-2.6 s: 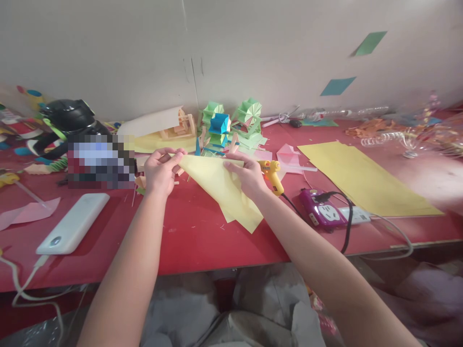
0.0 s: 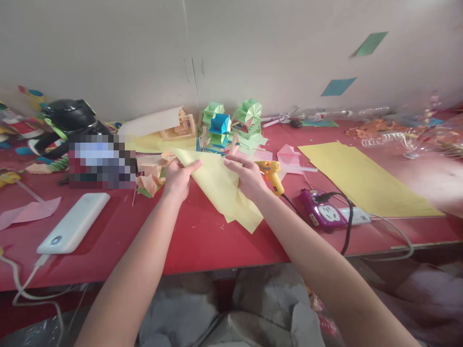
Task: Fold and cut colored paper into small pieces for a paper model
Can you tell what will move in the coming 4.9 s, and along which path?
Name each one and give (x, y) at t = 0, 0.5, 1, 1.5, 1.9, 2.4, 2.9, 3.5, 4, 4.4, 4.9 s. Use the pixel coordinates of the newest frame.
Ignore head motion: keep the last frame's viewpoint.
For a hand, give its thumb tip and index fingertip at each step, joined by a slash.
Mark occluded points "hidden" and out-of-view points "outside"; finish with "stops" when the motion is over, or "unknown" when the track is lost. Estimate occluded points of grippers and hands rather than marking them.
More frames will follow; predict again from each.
left hand: (205, 160)/(195, 155) (204, 160)/(194, 154) (206, 160)/(196, 155) (207, 161)/(198, 156) (198, 155)/(191, 154) (184, 153)/(179, 150) (179, 147)/(176, 150) (172, 145)/(172, 152) (191, 150)/(186, 159) (203, 155)/(200, 158) (208, 158)/(204, 166)
right hand: (224, 162)/(224, 157) (224, 162)/(225, 157) (222, 163)/(222, 159) (223, 162)/(223, 159) (224, 162)/(225, 159) (223, 162)/(223, 159) (222, 162)/(223, 160) (221, 162)/(221, 161) (223, 161)/(223, 159) (228, 158)/(228, 157) (231, 156)/(231, 154)

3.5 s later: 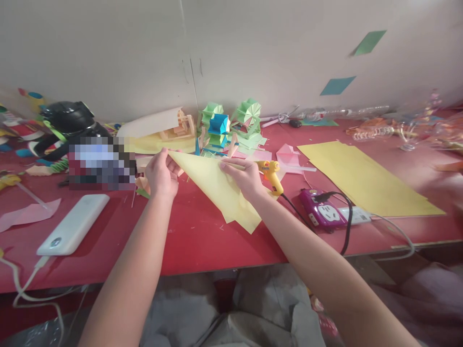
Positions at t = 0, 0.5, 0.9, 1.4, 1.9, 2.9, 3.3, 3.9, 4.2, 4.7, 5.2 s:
folded pale yellow paper: (210, 176) (211, 177) (215, 174) (216, 173) (217, 168) (208, 171) (216, 189) (213, 185) (214, 183) (207, 192) (207, 201)
left hand: (170, 146)/(170, 153) (190, 150)/(185, 159) (202, 156)/(198, 159) (207, 159)/(203, 167) (207, 159)/(204, 170) (197, 162)/(195, 169) (211, 173)/(208, 177) (201, 174)/(194, 178) (198, 174)/(198, 176) (192, 176)/(196, 179) (208, 180)/(211, 182)
right hand: (220, 163)/(220, 162) (222, 161)/(222, 160) (227, 158)/(227, 157) (230, 156)/(230, 154) (232, 154)/(231, 153) (223, 164)/(225, 162) (218, 167)/(221, 169) (223, 162)/(224, 166) (222, 162)/(224, 166) (226, 163)/(225, 152) (216, 179)/(213, 184)

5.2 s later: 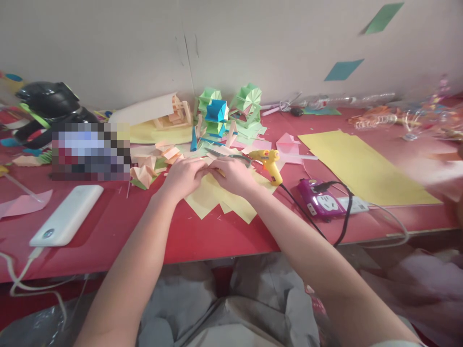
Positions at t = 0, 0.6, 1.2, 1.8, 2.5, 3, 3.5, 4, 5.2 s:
folded pale yellow paper: (205, 191) (188, 182) (190, 181) (200, 180) (205, 140) (188, 150) (206, 152) (211, 164) (212, 168)
left hand: (205, 170)/(208, 172) (180, 165)/(181, 165) (185, 166)/(188, 162) (190, 165)/(191, 167) (174, 143)/(170, 145) (186, 146)/(182, 139) (187, 146)/(184, 148) (177, 151)/(175, 147) (207, 159)/(202, 162)
right hand: (214, 169)/(210, 174) (228, 165)/(227, 167) (219, 163)/(217, 167) (226, 155)/(220, 162) (235, 147)/(229, 149) (202, 180)/(213, 183) (218, 155)/(226, 162) (224, 155)/(223, 152) (218, 157)/(216, 157)

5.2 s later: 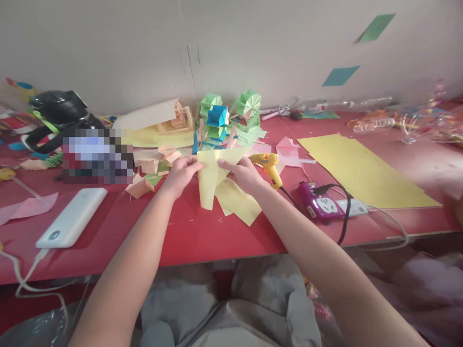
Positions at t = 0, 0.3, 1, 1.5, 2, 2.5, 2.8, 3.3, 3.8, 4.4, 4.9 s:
folded pale yellow paper: (213, 172) (211, 174) (210, 175) (212, 175) (213, 174) (215, 169) (218, 162) (223, 156) (212, 156) (218, 185) (219, 194)
left hand: (208, 163)/(204, 165) (211, 161)/(207, 161) (210, 160)/(207, 160) (208, 158)/(206, 161) (204, 156)/(202, 161) (207, 158)/(206, 162) (211, 161)/(208, 164) (216, 167)/(211, 167) (194, 165)/(190, 164) (197, 168)/(198, 169) (206, 168)/(207, 171)
right hand: (219, 160)/(217, 161) (215, 164)/(215, 163) (214, 164)/(217, 162) (215, 163)/(218, 163) (217, 161)/(217, 161) (222, 155)/(224, 160) (225, 153)/(227, 156) (233, 146)/(233, 151) (234, 143)/(229, 139) (216, 169)/(215, 169) (218, 175)/(217, 178)

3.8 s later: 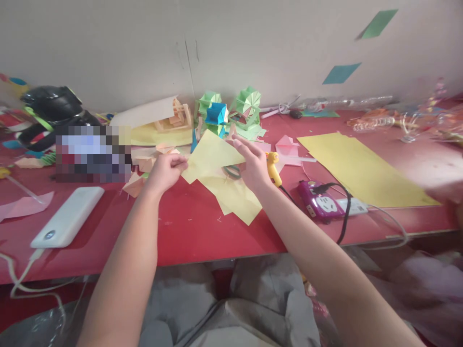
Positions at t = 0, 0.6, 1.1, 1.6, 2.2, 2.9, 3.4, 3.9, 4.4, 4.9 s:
folded pale yellow paper: (211, 154) (217, 184) (218, 193) (206, 174) (212, 181) (214, 155) (201, 168) (205, 178) (206, 203) (210, 201)
left hand: (193, 164)/(189, 163) (196, 167)/(197, 168) (205, 166)/(206, 170) (186, 156)/(185, 158) (194, 167)/(196, 169) (197, 160)/(197, 142) (199, 167)/(198, 145) (203, 181)/(214, 161) (211, 195)/(217, 173) (205, 187)/(213, 176)
right hand: (234, 141)/(229, 137) (215, 168)/(214, 167) (217, 174)/(216, 176) (216, 161)/(215, 158) (216, 166)/(213, 173) (227, 150)/(227, 144) (217, 164)/(218, 163) (219, 151)/(216, 167) (211, 171)/(214, 174) (221, 167)/(219, 162)

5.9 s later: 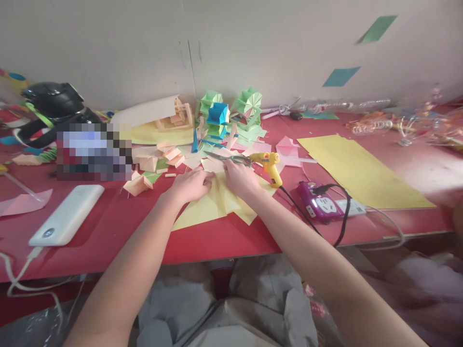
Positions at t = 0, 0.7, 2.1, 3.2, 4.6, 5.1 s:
folded pale yellow paper: (213, 200) (209, 191) (214, 181) (217, 177) (217, 176) (223, 168)
left hand: (209, 181)/(215, 176) (205, 173)/(209, 168) (207, 178)/(206, 183) (210, 183)/(205, 186) (224, 187)/(227, 161) (224, 189)/(222, 147)
right hand: (229, 170)/(225, 170) (224, 175)/(222, 166) (226, 177)/(226, 174) (234, 184)/(232, 178) (216, 156)/(211, 170) (223, 152)/(227, 163)

